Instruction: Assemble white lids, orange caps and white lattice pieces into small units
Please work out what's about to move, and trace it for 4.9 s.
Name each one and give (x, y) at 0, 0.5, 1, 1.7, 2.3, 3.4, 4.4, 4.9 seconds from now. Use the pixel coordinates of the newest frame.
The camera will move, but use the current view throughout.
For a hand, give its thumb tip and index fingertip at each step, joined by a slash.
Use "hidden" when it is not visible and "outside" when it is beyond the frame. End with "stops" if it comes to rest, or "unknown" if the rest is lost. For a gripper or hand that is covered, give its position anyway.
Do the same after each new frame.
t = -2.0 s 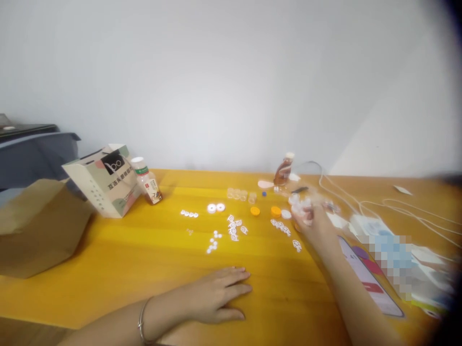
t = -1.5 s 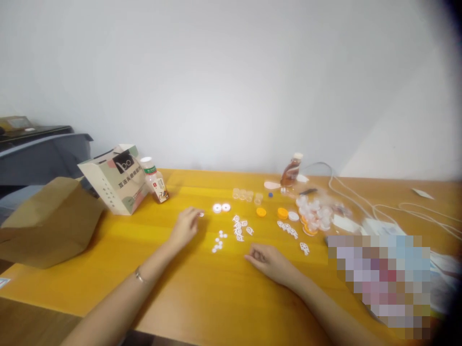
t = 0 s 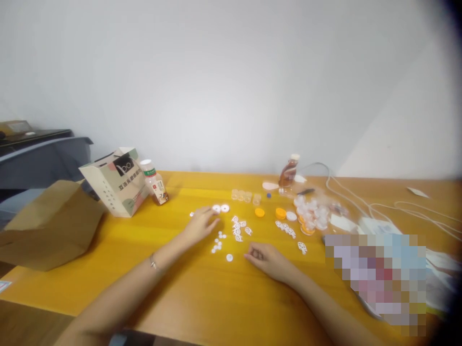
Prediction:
large white round lid: (217, 208) (218, 211) (229, 257) (230, 257) (230, 257) (231, 255) stops
left hand: (220, 221)/(220, 219) (221, 219)/(219, 214) (231, 265)/(234, 253) (192, 230)/(196, 232) (194, 227)/(193, 230) (228, 253)/(232, 254) stops
right hand: (246, 254)/(253, 261) (247, 252)/(252, 259) (245, 250)/(250, 257) (243, 246)/(249, 254) (237, 262)/(238, 246) (234, 260)/(231, 249) (235, 258)/(230, 253) (234, 258)/(227, 253)

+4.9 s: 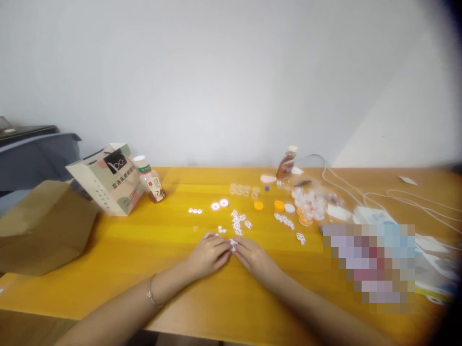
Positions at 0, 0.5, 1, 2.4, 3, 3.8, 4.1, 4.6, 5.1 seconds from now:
large white round lid: (233, 246) (233, 243) (233, 229) (231, 237) (233, 237) (237, 233) (236, 234) (229, 250) (228, 252)
tiny white plastic piece: (217, 236) (217, 236) (217, 236) (228, 233) hidden hidden hidden hidden hidden
left hand: (229, 251)/(234, 247) (230, 243)/(234, 241) (215, 228)/(220, 225) (225, 244)/(230, 240) (226, 245)/(233, 243) (216, 248)/(214, 242) (214, 244)/(215, 244) (223, 246)/(227, 245) (221, 247)/(228, 246)
right hand: (235, 252)/(228, 248) (235, 246)/(233, 241) (235, 232)/(237, 226) (231, 243)/(233, 232) (233, 242)/(235, 233) (237, 235)/(240, 229) (237, 235)/(240, 230) (229, 251)/(232, 244) (230, 251)/(232, 248)

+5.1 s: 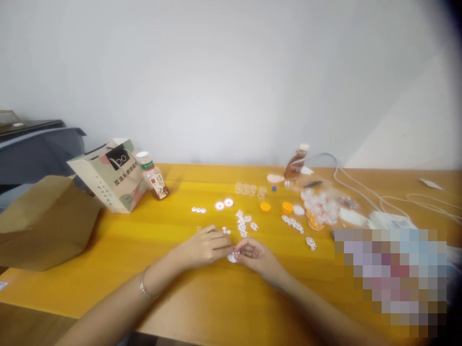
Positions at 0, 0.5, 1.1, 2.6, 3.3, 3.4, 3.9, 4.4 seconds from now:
left hand: (226, 250)/(233, 250) (225, 254)/(235, 251) (225, 251)/(239, 244) (225, 256)/(233, 257) (225, 263)/(235, 263) (225, 264)/(235, 262) (226, 258)/(241, 248) (267, 213)/(267, 203)
right hand: (236, 256)/(238, 252) (237, 256)/(237, 253) (239, 253)/(240, 244) (235, 261)/(238, 254) (236, 262)/(236, 261) (237, 263)/(236, 260) (241, 256)/(237, 244) (243, 252)/(237, 242)

